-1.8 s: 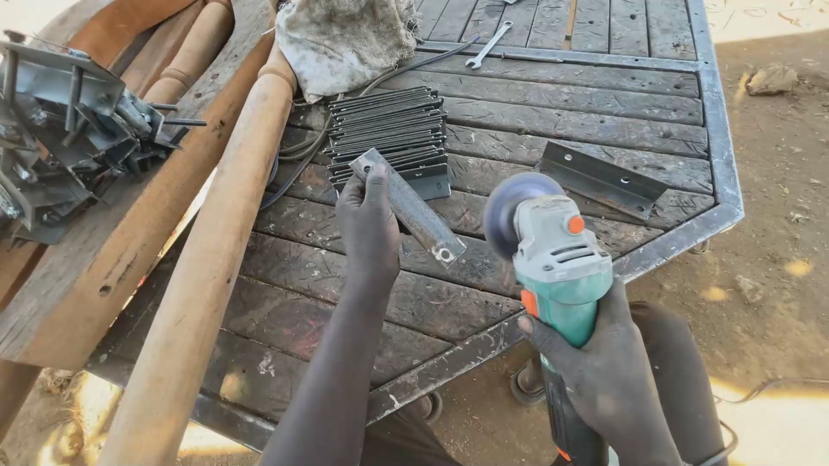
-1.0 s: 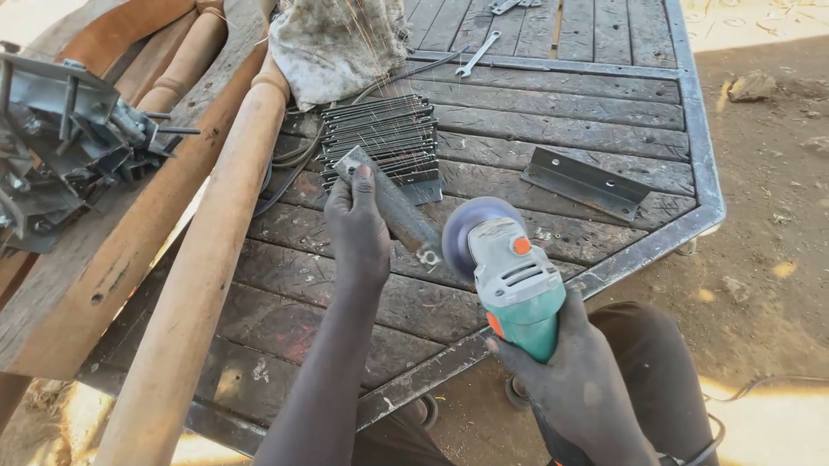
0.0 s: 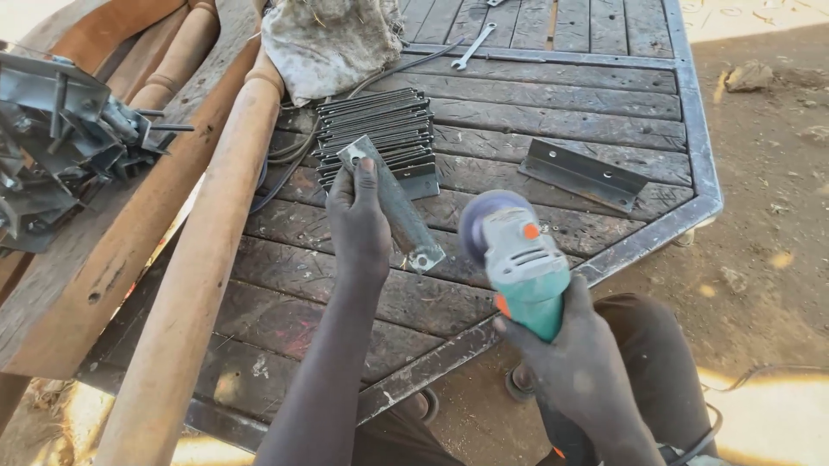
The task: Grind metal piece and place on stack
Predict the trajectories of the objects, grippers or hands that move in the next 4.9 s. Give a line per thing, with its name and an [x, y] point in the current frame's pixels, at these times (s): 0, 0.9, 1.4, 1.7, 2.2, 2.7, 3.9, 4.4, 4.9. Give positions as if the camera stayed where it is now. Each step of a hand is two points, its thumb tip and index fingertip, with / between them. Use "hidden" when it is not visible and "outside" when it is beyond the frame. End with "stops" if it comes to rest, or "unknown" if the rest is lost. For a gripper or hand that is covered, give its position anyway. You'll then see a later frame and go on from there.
teal angle grinder: [531, 291] [544, 297] [541, 295] [539, 298] [542, 300] [543, 301] [555, 291] [546, 297] [539, 301]
steel angle bracket: [394, 205] [434, 239] [430, 241] [426, 242] [426, 244] [426, 246] [418, 219] [420, 227] [409, 216]
left hand: [367, 163]/[384, 161] [424, 182]/[435, 206] [429, 183]/[408, 212] [429, 184]/[407, 214] [430, 185]/[417, 214] [432, 188]/[416, 215] [420, 219]/[415, 224] [422, 214]/[418, 226] [404, 201]/[401, 219]
right hand: [500, 321]/[541, 290] [573, 289]/[512, 308] [567, 291]/[518, 314] [565, 293]/[513, 314] [566, 295]/[518, 323] [563, 299]/[525, 329] [570, 287]/[531, 313] [551, 303]/[527, 306] [536, 315]/[527, 284]

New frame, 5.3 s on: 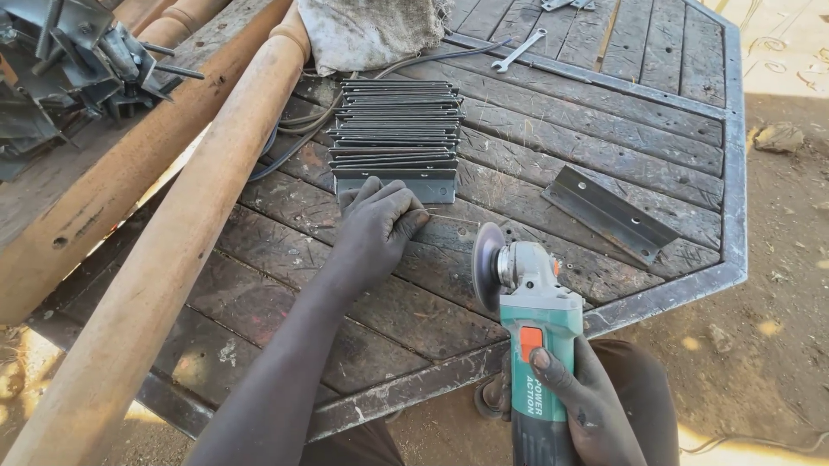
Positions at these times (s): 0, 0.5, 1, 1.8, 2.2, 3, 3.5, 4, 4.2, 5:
teal angle grinder: [539, 339] [544, 333] [567, 339] [552, 341] [532, 342] [468, 343] [458, 345] [446, 350] stops
steel angle bracket: [421, 229] [423, 232] [366, 171] [366, 212] [388, 228] [341, 208] [348, 220] [335, 218] [335, 216] [333, 211]
left hand: [425, 212]/[416, 229] [431, 218]/[422, 229] [332, 151]/[361, 152] [363, 163]/[360, 176] [385, 198]/[384, 183] [294, 165]/[304, 161] [307, 168]/[320, 169] [294, 169]/[306, 174] [300, 167]/[311, 170] [289, 167]/[301, 166]
right hand: [535, 350]/[518, 319] [510, 355]/[555, 306] [545, 357]/[564, 311] [538, 351]/[536, 325] [515, 357]/[516, 315] [458, 371]/[477, 312] [446, 371]/[468, 307] [426, 387]/[451, 318] [428, 390]/[452, 320] [429, 383]/[444, 321]

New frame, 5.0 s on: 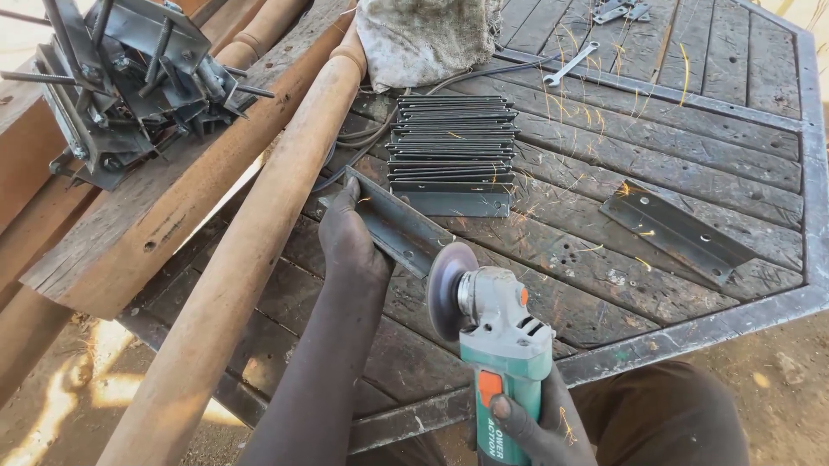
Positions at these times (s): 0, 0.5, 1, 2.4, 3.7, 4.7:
teal angle grinder: [505, 368] [517, 364] [529, 363] [510, 370] [531, 367] [828, 417]
steel angle bracket: [392, 224] [398, 223] [388, 204] [407, 209] [392, 218] [466, 243]
left hand: [355, 181]/[364, 180] [360, 177]/[368, 179] [357, 165]/[359, 166] [381, 166]/[391, 159] [361, 161]/[360, 183] [432, 255]/[457, 236]
right hand: [493, 399]/[503, 337] [529, 378]/[523, 337] [521, 383]/[531, 325] [494, 396]/[515, 334] [557, 373]/[511, 379] outside/[760, 386]

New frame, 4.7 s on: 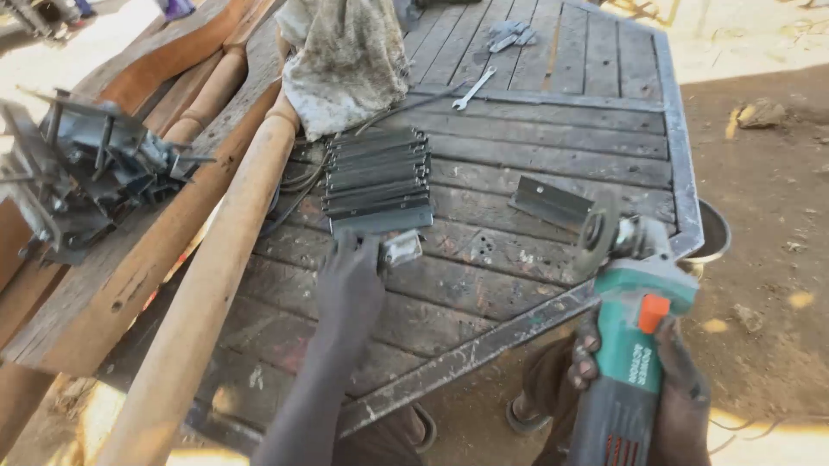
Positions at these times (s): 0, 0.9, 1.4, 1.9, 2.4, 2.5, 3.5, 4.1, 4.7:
teal angle grinder: [635, 317] [732, 344] [737, 345] [720, 341] [726, 340] [729, 338] [629, 332] [497, 265] [522, 288]
steel angle bracket: [386, 250] [379, 223] [367, 225] stops
steel angle bracket: [554, 205] [554, 205] [554, 205] [554, 205] [560, 230] [551, 256] [452, 255] [411, 240] [403, 250]
left hand: [359, 266]/[379, 246] [403, 235]/[378, 210] [372, 230]/[376, 217] [453, 207]/[471, 193] [581, 239]/[572, 210] [571, 250]/[556, 222] [446, 217]/[447, 246] [383, 211]/[392, 239] [375, 213]/[387, 242]
right hand: [666, 318]/[598, 309] [783, 348]/[692, 328] [788, 351]/[693, 333] [766, 350]/[689, 337] [752, 347]/[692, 328] [754, 347]/[695, 330] [615, 340]/[599, 337] [458, 282]/[500, 238] [489, 300]/[515, 270]

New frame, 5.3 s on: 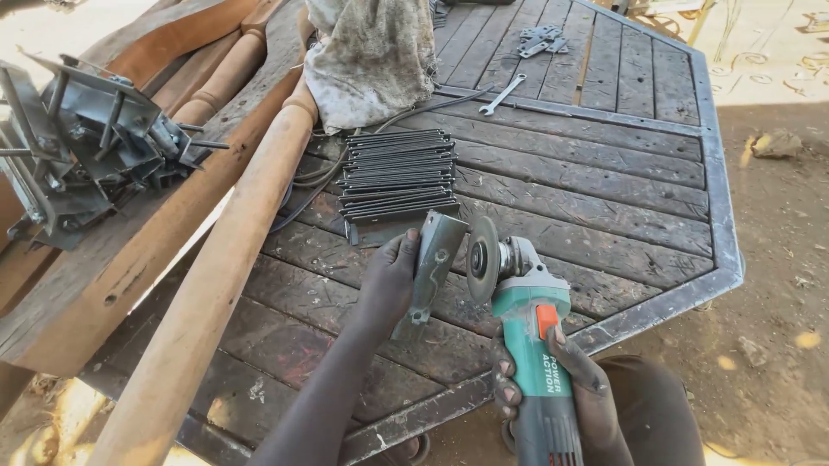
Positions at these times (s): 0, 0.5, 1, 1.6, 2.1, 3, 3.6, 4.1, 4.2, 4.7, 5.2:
teal angle grinder: [532, 328] [524, 330] [526, 333] [557, 334] [557, 327] [551, 314] [558, 319] [550, 321] [548, 320] [516, 330] [512, 330]
steel angle bracket: [430, 274] [429, 277] [432, 284] [413, 255] [402, 252] [445, 258] [460, 259] [393, 253] [390, 254] [410, 266] [417, 269]
left hand: [414, 231]/[434, 256] [414, 231]/[422, 268] [422, 236]/[421, 273] [408, 237]/[414, 231] [396, 224]/[425, 240] [450, 271]/[453, 245] [453, 277]/[467, 265] [384, 232]/[388, 230] [381, 228]/[394, 239] [374, 224]/[395, 266] [385, 230]/[389, 271]
right hand: [553, 332]/[499, 335] [537, 328]/[492, 333] [530, 330]/[492, 333] [559, 338]/[523, 356] [545, 339]/[538, 335] [516, 323]/[551, 288] [522, 326]/[556, 292] [531, 329]/[539, 302] [532, 327]/[536, 302] [501, 343]/[498, 318] [498, 347]/[497, 318]

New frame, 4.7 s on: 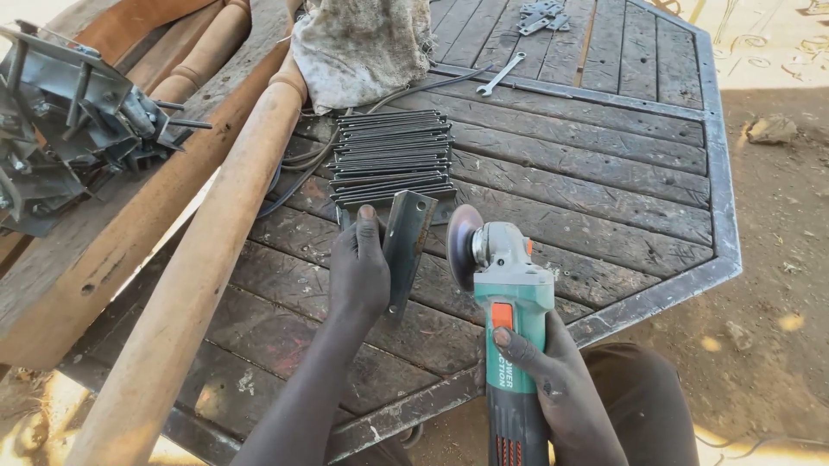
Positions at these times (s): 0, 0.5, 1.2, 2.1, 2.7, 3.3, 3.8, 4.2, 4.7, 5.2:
teal angle grinder: [513, 318] [509, 318] [512, 319] [523, 313] [515, 298] [585, 309] [614, 310] [612, 317] [632, 324] [604, 316]
steel angle bracket: [404, 252] [412, 255] [416, 256] [415, 249] [417, 243] [394, 272] [413, 279] [405, 281] [418, 238] [427, 223]
left hand: [366, 208]/[388, 252] [378, 214]/[382, 257] [388, 217]/[385, 260] [385, 223]/[391, 258] [391, 228]/[395, 253] [390, 223]/[426, 245] [418, 276]/[408, 246] [353, 300]/[350, 296] [392, 200]/[380, 187] [387, 169]/[396, 171]
right hand: [497, 332]/[494, 305] [494, 336]/[492, 305] [496, 333]/[495, 299] [498, 326]/[514, 296] [468, 315]/[524, 283] [548, 317]/[585, 284] [581, 313]/[604, 293] [583, 324]/[611, 296] [601, 330]/[624, 293] [565, 327]/[608, 285]

